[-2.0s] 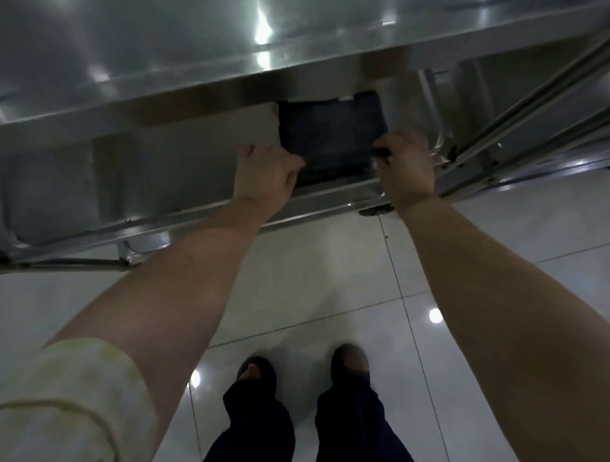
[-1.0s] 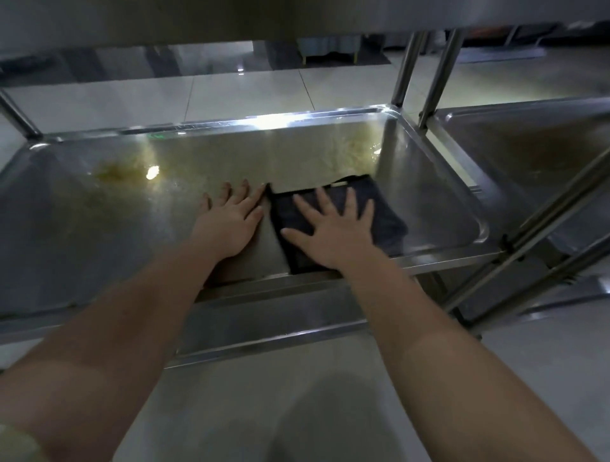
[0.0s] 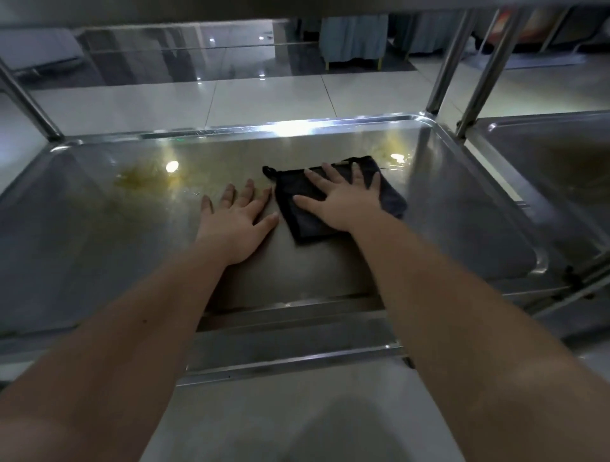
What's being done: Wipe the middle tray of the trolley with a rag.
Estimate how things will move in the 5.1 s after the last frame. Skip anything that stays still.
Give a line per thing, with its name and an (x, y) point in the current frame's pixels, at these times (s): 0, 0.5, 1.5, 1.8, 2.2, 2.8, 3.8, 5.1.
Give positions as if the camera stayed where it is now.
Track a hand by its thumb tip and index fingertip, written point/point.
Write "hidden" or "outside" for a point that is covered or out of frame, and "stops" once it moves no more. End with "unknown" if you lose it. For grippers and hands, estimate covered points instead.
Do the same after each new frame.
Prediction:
dark folded rag: (338, 198) (365, 187) (375, 169) (375, 177) (427, 179) (424, 213) (312, 254) (234, 205)
left hand: (274, 212)/(267, 183) (276, 212)/(269, 182) (276, 212)/(257, 179) (276, 211)/(257, 180) (276, 211)/(257, 180) (270, 209)/(255, 181) (357, 257)/(337, 215) (274, 204)/(265, 175)
right hand: (297, 198)/(310, 171) (318, 180)/(337, 158) (334, 166)/(349, 145) (329, 171)/(348, 150) (383, 172)/(402, 155) (380, 207)/(396, 180) (363, 225)/(368, 206) (302, 209)/(312, 183)

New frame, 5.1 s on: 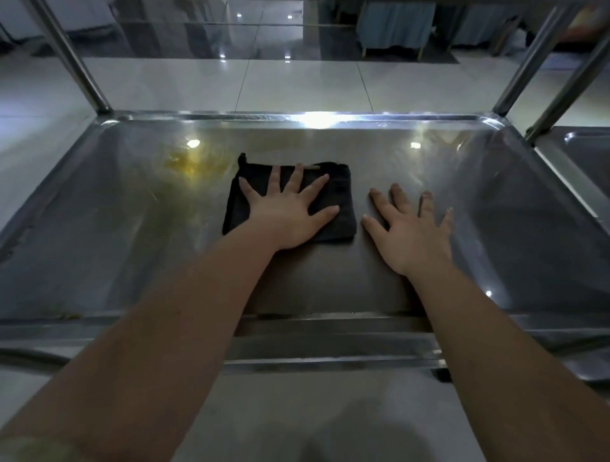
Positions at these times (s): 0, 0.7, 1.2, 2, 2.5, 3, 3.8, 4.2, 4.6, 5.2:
dark folded rag: (291, 202) (258, 256) (239, 181) (196, 201) (197, 199) (159, 205) (167, 173) (71, 275) (135, 166) (31, 293)
left hand: (337, 205)/(325, 172) (307, 257)/(298, 209) (279, 183)/(273, 155) (238, 201)/(232, 168) (235, 202)/(234, 170) (197, 207)/(197, 174) (205, 175)/(200, 148) (114, 290)/(125, 235) (174, 166)/(168, 142) (77, 305)/(88, 250)
right hand: (365, 214)/(375, 186) (338, 205)/(340, 179) (324, 212)/(337, 181) (283, 211)/(291, 182) (282, 210)/(291, 181) (281, 211)/(290, 184) (216, 243)/(216, 206) (210, 247)/(215, 205) stops

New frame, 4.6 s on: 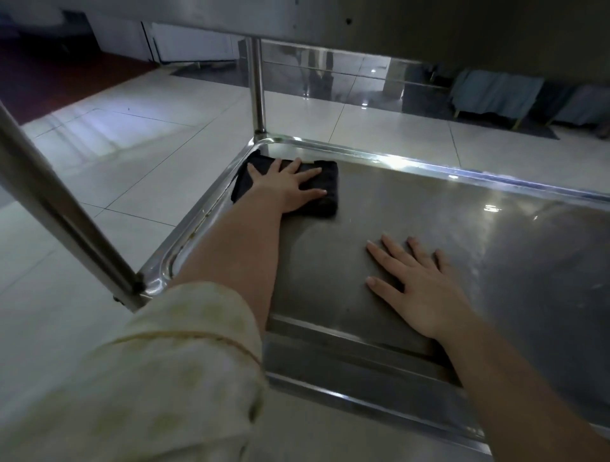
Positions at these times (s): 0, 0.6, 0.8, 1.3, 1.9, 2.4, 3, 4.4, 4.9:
dark folded rag: (288, 186) (223, 281) (237, 248) (229, 276) (332, 288) (308, 280) (437, 313) (374, 204) (259, 197)
left hand: (324, 193)/(318, 170) (260, 303)/(266, 254) (278, 258)/(282, 219) (272, 294)/(273, 247) (394, 310)/(375, 254) (361, 302)/(342, 247) (508, 359)/(486, 295) (419, 217)/(403, 188) (298, 207)/(289, 179)
right hand: (373, 276)/(370, 237) (372, 279)/(369, 239) (373, 278)/(370, 239) (371, 278)/(375, 240) (503, 333)/(509, 296) (509, 332)/(513, 295) (512, 338)/(508, 297) (414, 279)/(424, 244) (414, 277)/(425, 243)

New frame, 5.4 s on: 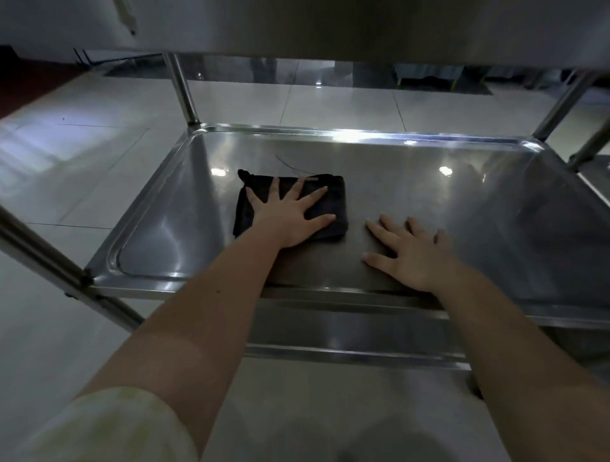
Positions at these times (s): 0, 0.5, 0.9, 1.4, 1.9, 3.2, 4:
dark folded rag: (292, 208) (208, 243) (304, 250) (407, 255) (482, 214) (546, 209) (568, 254)
left hand: (332, 216)/(323, 186) (249, 251)/(242, 213) (355, 259)/(337, 219) (327, 206)/(327, 184) (334, 209)/(331, 186) (356, 215)/(344, 187) (391, 219)/(377, 195)
right hand: (363, 252)/(367, 219) (380, 266)/(383, 227) (398, 241)/(396, 218) (373, 246)/(377, 214) (446, 199)/(459, 182) (503, 194)/(514, 181) (519, 235)/(533, 214)

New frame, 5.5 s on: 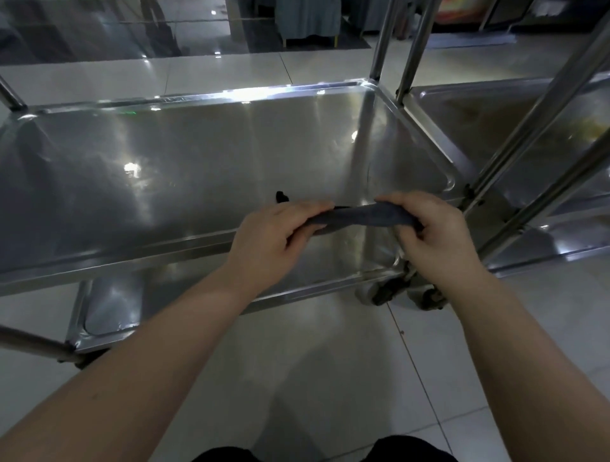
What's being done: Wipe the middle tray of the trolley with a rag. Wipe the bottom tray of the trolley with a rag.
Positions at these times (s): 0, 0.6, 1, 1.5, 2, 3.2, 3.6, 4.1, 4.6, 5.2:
dark folded rag: (357, 215) (337, 319) (325, 294) (348, 237) (348, 261) (319, 235) (321, 224) (360, 212) (329, 216) (381, 249)
left hand: (314, 219)/(329, 199) (313, 307)/(319, 288) (297, 283)/(304, 276) (330, 251)/(330, 243) (287, 260)/(281, 242) (279, 258)/(270, 240) stops
right hand: (398, 220)/(377, 197) (372, 310)/(354, 297) (358, 277)/(349, 274) (380, 249)/(368, 234) (316, 265)/(322, 243) (296, 241)/(299, 221) (295, 224)/(301, 209) (336, 211)/(344, 199) (307, 218)/(310, 203) (357, 252)/(361, 234)

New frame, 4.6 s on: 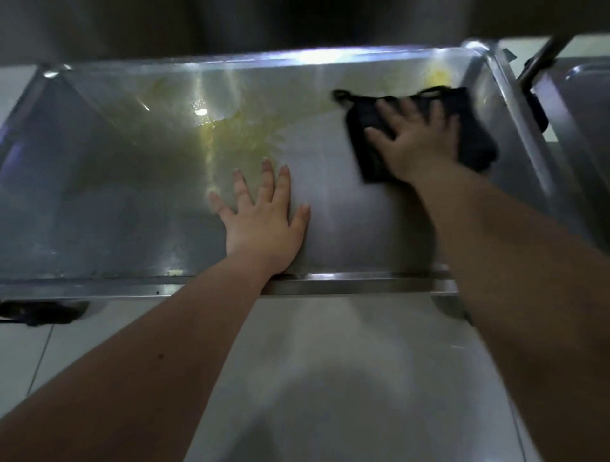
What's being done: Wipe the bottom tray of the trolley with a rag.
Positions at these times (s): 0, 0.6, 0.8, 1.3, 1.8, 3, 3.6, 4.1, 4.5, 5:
dark folded rag: (417, 134) (532, 225) (489, 233) (501, 219) (288, 183) (309, 207) (265, 158) (288, 146) (370, 133) (241, 182)
left hand: (306, 203)/(282, 164) (306, 202)/(284, 164) (303, 201)/(281, 164) (205, 195)/(200, 161) (199, 194)/(198, 162) (194, 193)/(192, 160) (196, 191)/(191, 158) (202, 194)/(196, 160) (203, 194)/(192, 158) (184, 179)/(176, 143)
right hand: (370, 132)/(383, 102) (466, 220)/(482, 183) (421, 219)/(444, 183) (432, 202)/(462, 173) (234, 182)/(248, 147) (266, 212)/(274, 173) (223, 163)/(231, 131) (241, 148)/(254, 118) (323, 127)/(345, 106) (245, 157)/(255, 120)

